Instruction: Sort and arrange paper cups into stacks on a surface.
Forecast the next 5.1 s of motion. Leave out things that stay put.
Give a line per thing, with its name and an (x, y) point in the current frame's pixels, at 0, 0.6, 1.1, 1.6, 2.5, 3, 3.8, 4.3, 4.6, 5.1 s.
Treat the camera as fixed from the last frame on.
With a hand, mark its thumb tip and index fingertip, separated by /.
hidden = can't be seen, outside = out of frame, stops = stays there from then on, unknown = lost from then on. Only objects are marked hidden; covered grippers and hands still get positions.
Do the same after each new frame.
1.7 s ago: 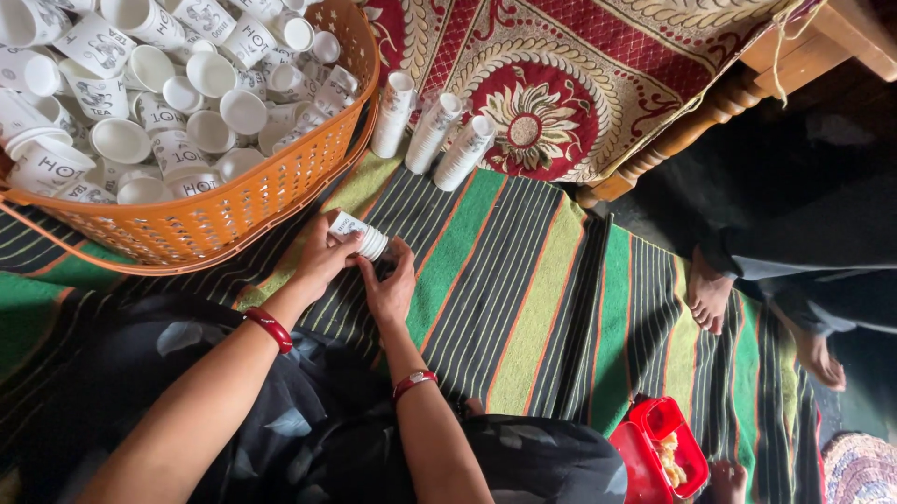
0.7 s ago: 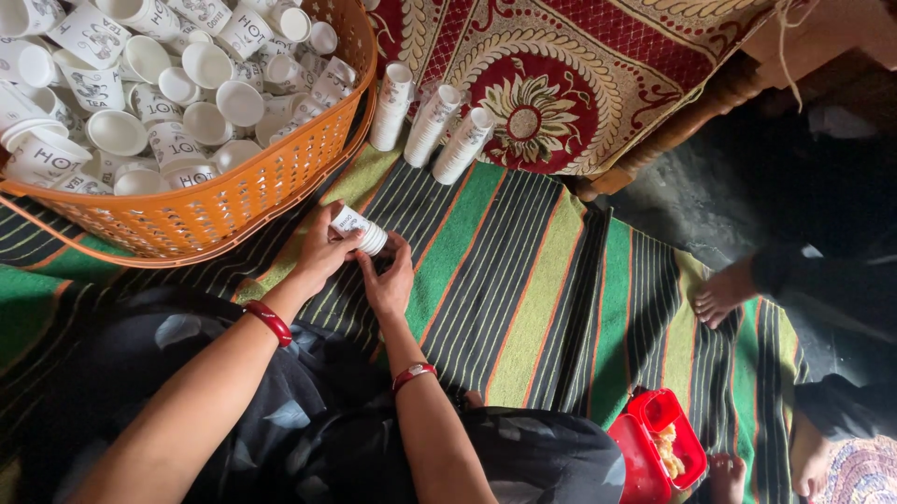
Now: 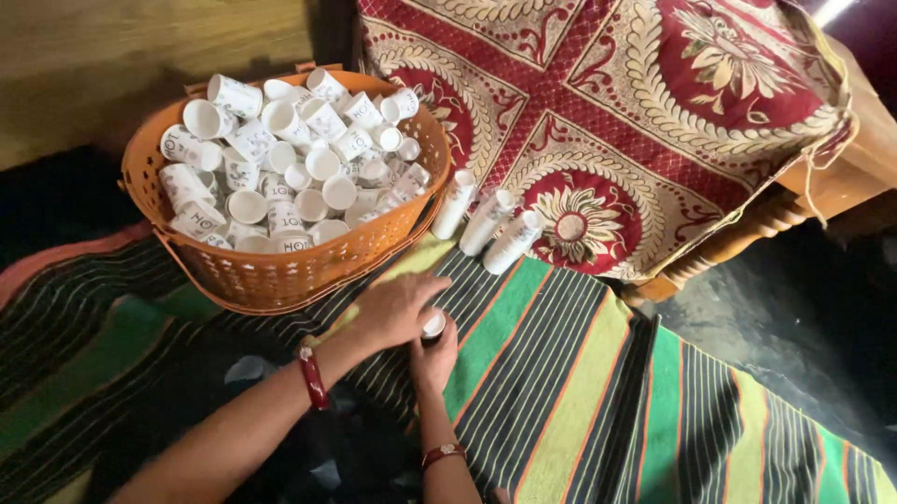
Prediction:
white printed paper cup: (399, 105) (410, 98) (412, 112) (398, 167) (410, 316) (413, 314) (418, 324) (419, 325) hidden hidden
left hand: (439, 309)/(446, 280) (418, 120)/(408, 74) (402, 130)/(403, 104) (392, 190)/(409, 151) (416, 324)/(416, 291) (420, 326)/(420, 292) (418, 333)/(425, 303) (418, 337)/(427, 303) (420, 272)/(418, 245) (409, 181)/(380, 151)
right hand: (412, 325)/(440, 312) (409, 321)/(442, 315) (408, 322)/(444, 316) (400, 327)/(437, 315) (404, 334)/(431, 315) (405, 337)/(432, 317) (408, 333)/(431, 314) (410, 335)/(431, 317) (395, 332)/(427, 315) (391, 325)/(427, 313)

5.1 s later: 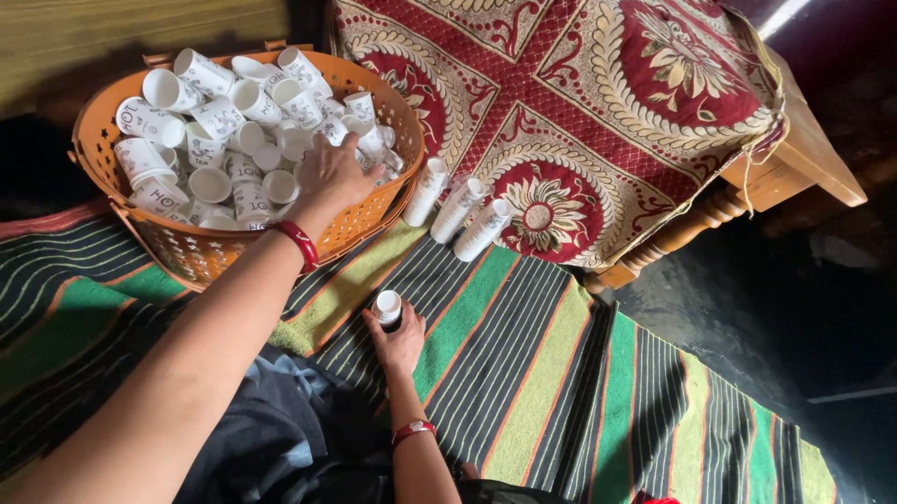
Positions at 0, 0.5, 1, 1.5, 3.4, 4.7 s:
white printed paper cup: hidden (346, 161) (362, 256) (393, 287) hidden hidden
left hand: (381, 168)/(351, 137) (357, 179)/(340, 158) (380, 265)/(365, 229) (399, 302)/(394, 269) (394, 311)/(395, 285) (387, 318)/(389, 285)

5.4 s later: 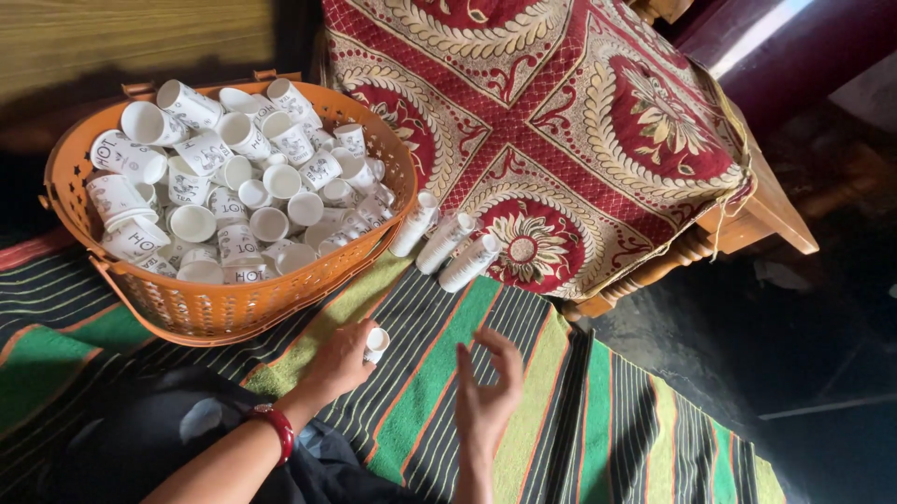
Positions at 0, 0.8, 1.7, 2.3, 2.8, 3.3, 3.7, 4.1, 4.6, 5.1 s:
short stack of white paper cups: (374, 347) (380, 362) (376, 360) (374, 360) (376, 376) (375, 364) (379, 364) (375, 363) stops
white printed paper cup: hidden hidden (313, 251) (322, 246) (379, 338) (375, 358) (379, 359) hidden hidden hidden
left hand: (373, 361)/(374, 331) (323, 249)/(327, 244) (295, 230)/(298, 221) (331, 280)/(329, 252) (392, 354)/(380, 320) (371, 373)/(374, 336) (374, 365)/(372, 344) (380, 356)/(379, 334) (352, 252)/(322, 240) (360, 260)/(310, 264)
right hand: (460, 351)/(476, 338) (364, 368)/(385, 343) (358, 372)/(383, 349) (352, 373)/(382, 349) (356, 380)/(384, 352) (364, 378)/(380, 349) (367, 370)/(383, 349) (363, 374)/(386, 352) (350, 372)/(377, 348) (350, 372)/(378, 348)

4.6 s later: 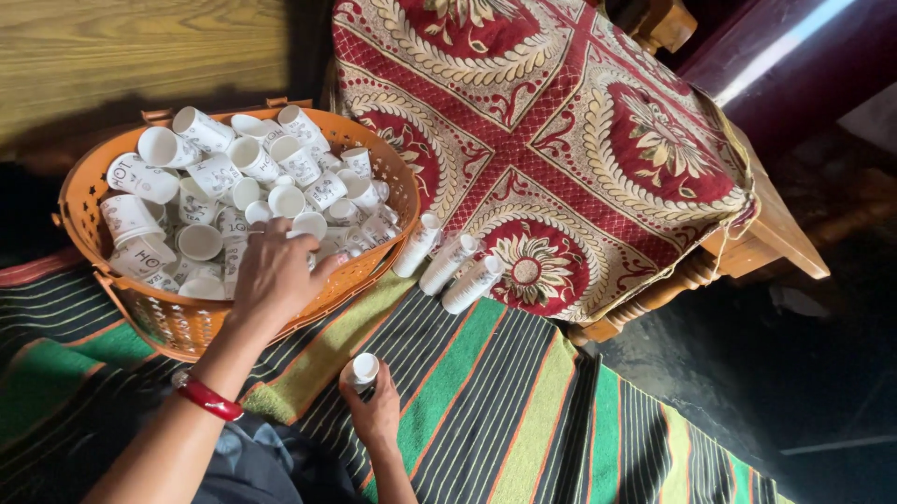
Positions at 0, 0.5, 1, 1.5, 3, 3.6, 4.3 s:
short stack of white paper cups: (364, 374) (365, 373) (368, 375) (368, 375) (385, 370) (377, 372) (368, 374)
white printed paper cup: (295, 249) (291, 244) (317, 241) (328, 253) (386, 364) hidden hidden
left hand: (342, 260)/(313, 248) (350, 268)/(302, 272) (305, 257)/(309, 211) (320, 269)/(321, 227) (385, 369)/(384, 337) (372, 365)/(368, 355) (261, 257)/(241, 231)

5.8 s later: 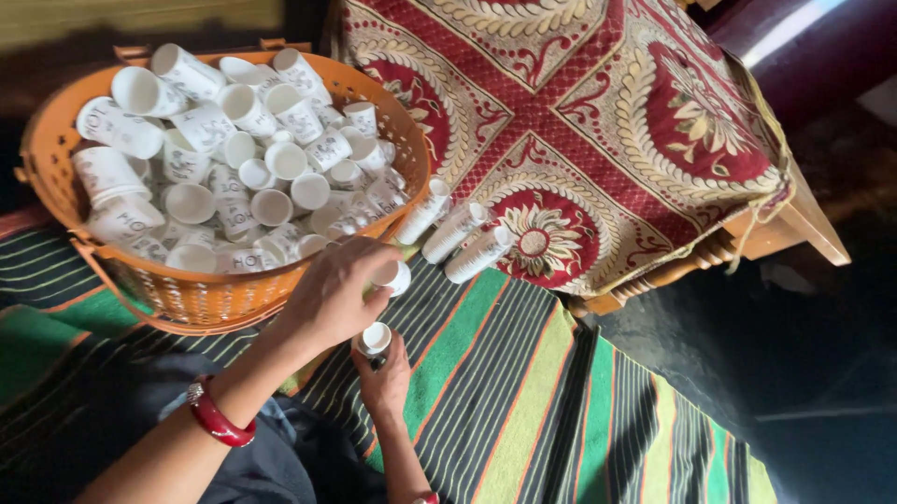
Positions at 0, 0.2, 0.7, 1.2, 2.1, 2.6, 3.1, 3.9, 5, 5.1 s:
white printed paper cup: (391, 276) (390, 303) (373, 334) (370, 333) (371, 336) hidden hidden hidden hidden hidden
white printed paper cup: (310, 190) (310, 190) (310, 190) (310, 190) (310, 190) hidden hidden (353, 263) (374, 319) (375, 328)
left hand: (387, 285)/(393, 252) (384, 306)/(397, 280) (364, 321)/(378, 308) (362, 316)/(373, 307) (363, 331)/(370, 319) (309, 192)/(312, 194) (316, 200)/(312, 202) (333, 281)/(345, 233) (376, 334)/(368, 308) (373, 339)/(368, 315)

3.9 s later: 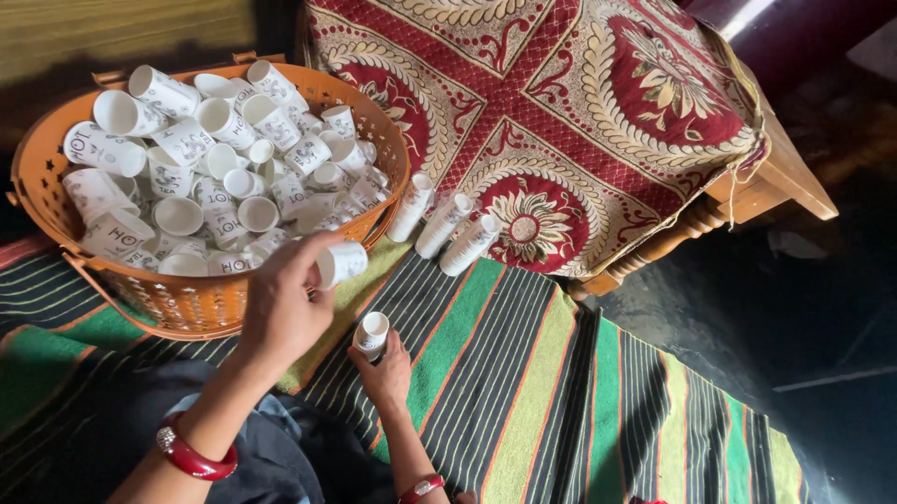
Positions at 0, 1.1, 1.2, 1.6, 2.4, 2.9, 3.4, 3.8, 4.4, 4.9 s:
white printed paper cup: (341, 263) (372, 318) (375, 327) (373, 333) hidden hidden hidden hidden hidden hidden
white printed paper cup: hidden hidden hidden hidden hidden hidden (351, 291) (374, 321) stops
left hand: (324, 283)/(330, 234) (376, 333)/(366, 308) (374, 338)/(367, 315) (368, 348)/(363, 324) (289, 199)/(288, 182) (296, 203)/(286, 201) (338, 301)/(349, 259) (360, 330)/(382, 304) (360, 346)/(379, 324) (363, 349)/(373, 326)

